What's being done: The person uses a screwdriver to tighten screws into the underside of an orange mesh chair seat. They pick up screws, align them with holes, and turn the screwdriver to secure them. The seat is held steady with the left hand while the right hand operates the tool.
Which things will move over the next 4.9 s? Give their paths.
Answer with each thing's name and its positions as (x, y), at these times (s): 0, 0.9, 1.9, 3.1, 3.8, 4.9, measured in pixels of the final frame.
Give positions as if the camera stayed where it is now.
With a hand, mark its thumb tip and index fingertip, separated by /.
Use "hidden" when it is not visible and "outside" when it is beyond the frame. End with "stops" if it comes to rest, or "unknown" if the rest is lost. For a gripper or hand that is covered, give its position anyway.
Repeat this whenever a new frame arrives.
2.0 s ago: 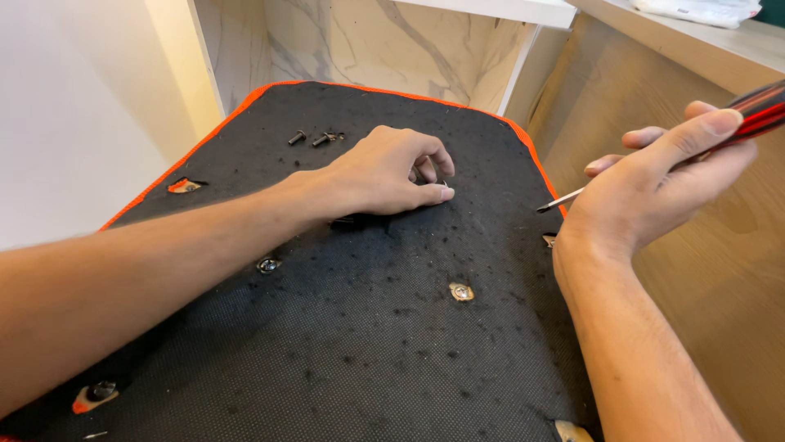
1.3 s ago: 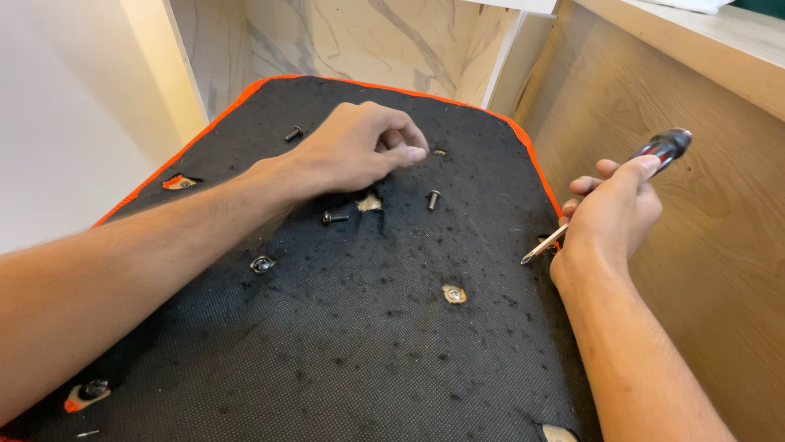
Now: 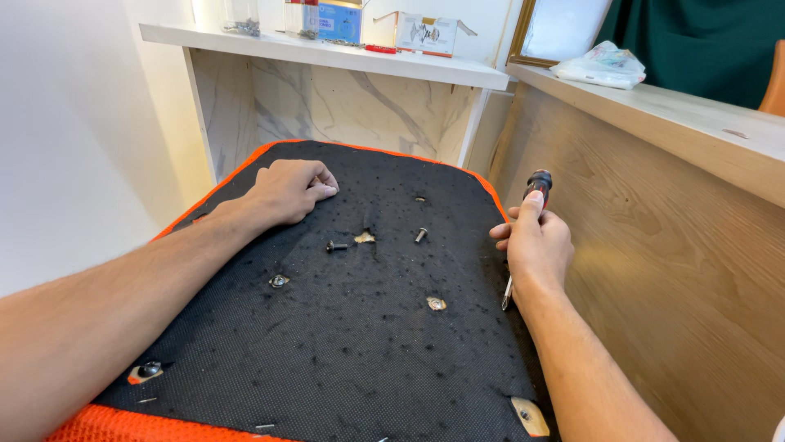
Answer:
red and black screwdriver: (527, 227) (524, 224) (518, 225) (517, 221) (517, 224) (480, 186)
black screw: hidden (358, 235) (338, 244) stops
left hand: (330, 191)/(327, 190) (354, 232)/(362, 223) (323, 108)/(328, 98) (311, 139)/(312, 114) (327, 198)/(327, 190) (260, 204)/(257, 205)
right hand: (535, 192)/(508, 217) (527, 185)/(504, 212) (519, 187)/(500, 212) (519, 183)/(502, 212) (521, 185)/(501, 214) (509, 146)/(465, 155)

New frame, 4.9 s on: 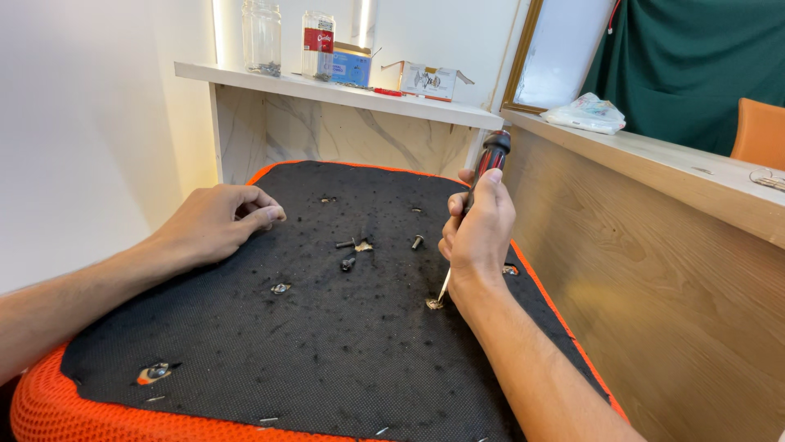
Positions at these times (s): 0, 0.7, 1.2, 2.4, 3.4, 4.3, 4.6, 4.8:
red and black screwdriver: (475, 203) (462, 231) (467, 229) (482, 233) (312, 108) (258, 118) stops
black screw: hidden hidden (223, 211) (205, 217) (225, 216) (239, 210) stops
left hand: (279, 215)/(274, 217) (242, 218)/(244, 213) (221, 220)/(232, 206) (204, 221)/(212, 217) (232, 224)/(224, 221) (240, 224)/(238, 218) (248, 220)/(238, 221) (244, 221)/(234, 224)
right hand: (499, 169)/(461, 177) (481, 195)/(453, 206) (484, 194)/(456, 208) (502, 202)/(475, 214) (304, 91)/(309, 92) (242, 107)/(274, 49) (233, 113)/(273, 51) (234, 112)/(279, 53)

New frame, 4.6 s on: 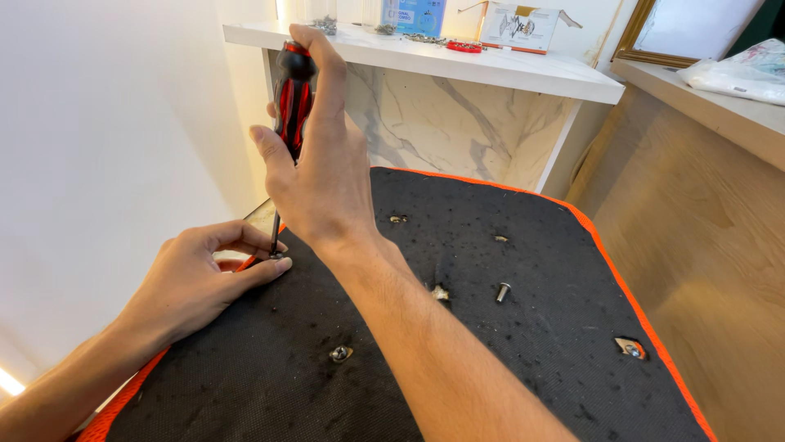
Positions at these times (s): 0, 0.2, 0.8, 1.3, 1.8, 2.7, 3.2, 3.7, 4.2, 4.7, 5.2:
red and black screwdriver: (287, 141) (290, 138) (261, 141) (306, 131) (274, 142) (271, 137) (265, 139) (284, 137) (301, 142) (361, 180) (352, 166)
right hand: (254, 128)/(304, 33) (256, 128)/(313, 35) (224, 148)/(261, 43) (265, 127)/(315, 26) (239, 144)/(274, 39) (237, 139)/(264, 28) (237, 143)/(256, 32) (242, 134)/(280, 30) (265, 135)/(313, 45) (337, 157)/(418, 108) (334, 161)/(399, 100)

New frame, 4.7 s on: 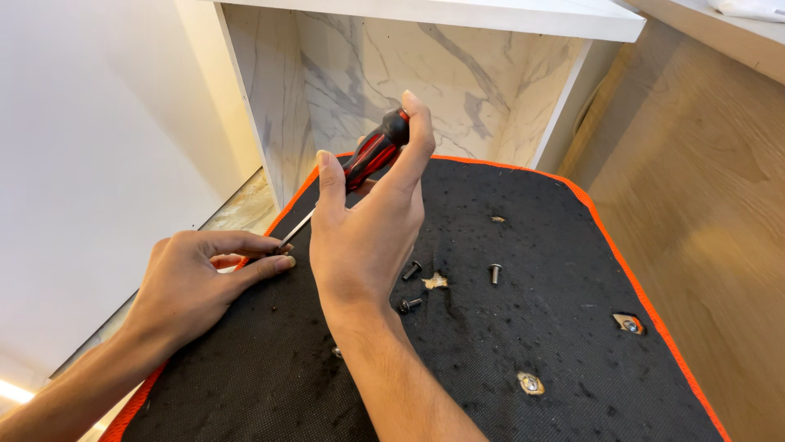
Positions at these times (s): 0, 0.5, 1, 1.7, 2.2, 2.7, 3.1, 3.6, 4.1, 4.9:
red and black screwdriver: (351, 176) (339, 164) (265, 168) (400, 199) (388, 204) (384, 200) (392, 207) (396, 208) (401, 210) (404, 212)
black screw: (282, 250) (285, 251) (288, 249) (293, 246) (281, 250) (301, 242) (316, 222) (322, 227) (329, 232) (282, 247)
left hand: (284, 258)/(280, 246) (288, 259)/(280, 247) (283, 262)/(281, 248) (302, 246)/(298, 252) (282, 257)/(277, 249) (279, 246)/(285, 247) (292, 258)/(282, 222) (328, 226)/(339, 208) (331, 233)/(331, 227) (289, 252)/(284, 249)
right hand: (323, 153)/(405, 92) (319, 158)/(383, 88) (243, 157)/(263, 108) (414, 176)/(431, 168) (403, 177)/(417, 170) (403, 165)/(405, 167) (415, 171)/(415, 177) (420, 171)/(420, 178) (427, 172)/(425, 179) (431, 173)/(428, 183)

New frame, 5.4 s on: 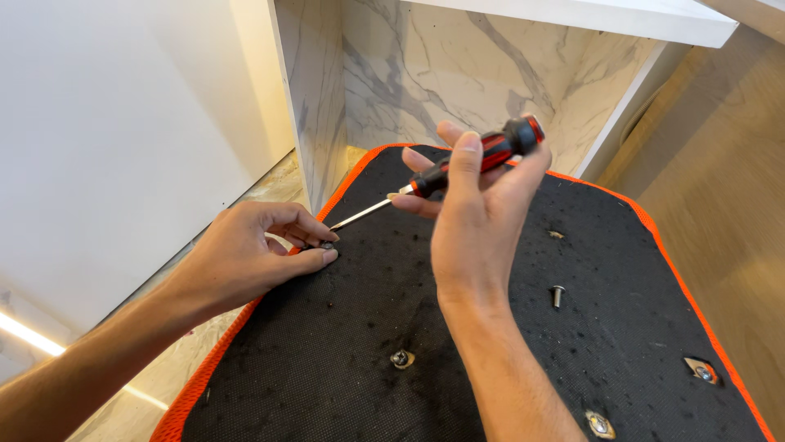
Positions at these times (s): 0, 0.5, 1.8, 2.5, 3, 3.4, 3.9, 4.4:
red and black screwdriver: (435, 178) (394, 144) (369, 142) (411, 180) (372, 147) (362, 139) (375, 159) (410, 168)
left hand: (333, 252)/(330, 244) (334, 254)/(331, 239) (337, 257)/(329, 244) (345, 262)/(338, 252) (339, 257)/(337, 246) (338, 258)/(336, 245) (343, 258)/(336, 245) (313, 229)/(330, 239)
right hand: (473, 136)/(509, 118) (377, 105)/(457, 31) (354, 127)/(400, 27) (409, 158)/(484, 87) (359, 136)/(405, 38) (343, 131)/(378, 26) (352, 141)/(393, 76) (407, 155)/(455, 82)

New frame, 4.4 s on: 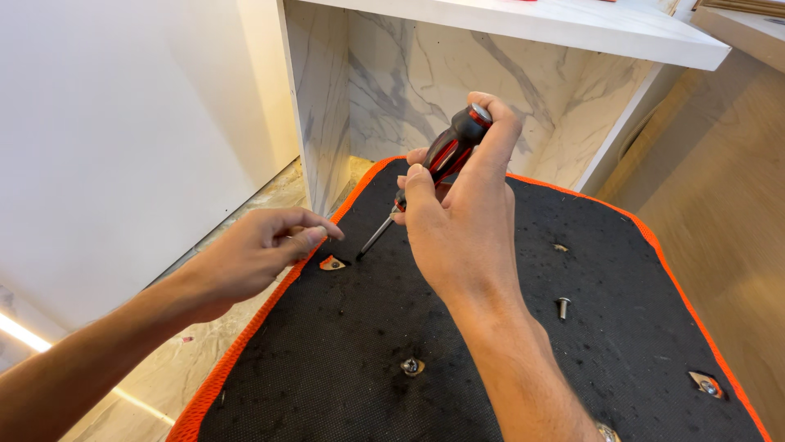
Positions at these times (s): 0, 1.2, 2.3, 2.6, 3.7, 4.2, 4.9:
red and black screwdriver: (423, 178) (405, 165) (377, 146) (368, 144) (359, 154) (363, 147) (353, 144)
left hand: (324, 234)/(338, 244) (344, 264)/(344, 249) (349, 261)/(344, 252) (348, 261)/(349, 253) (347, 267)/(339, 249) (342, 263)/(340, 247) (339, 265)/(341, 254)
right hand: (421, 165)/(469, 97) (401, 156)/(456, 66) (364, 135)/(404, 36) (347, 134)/(384, 47) (344, 150)/(372, 49) (346, 142)/(364, 29) (337, 132)/(363, 31)

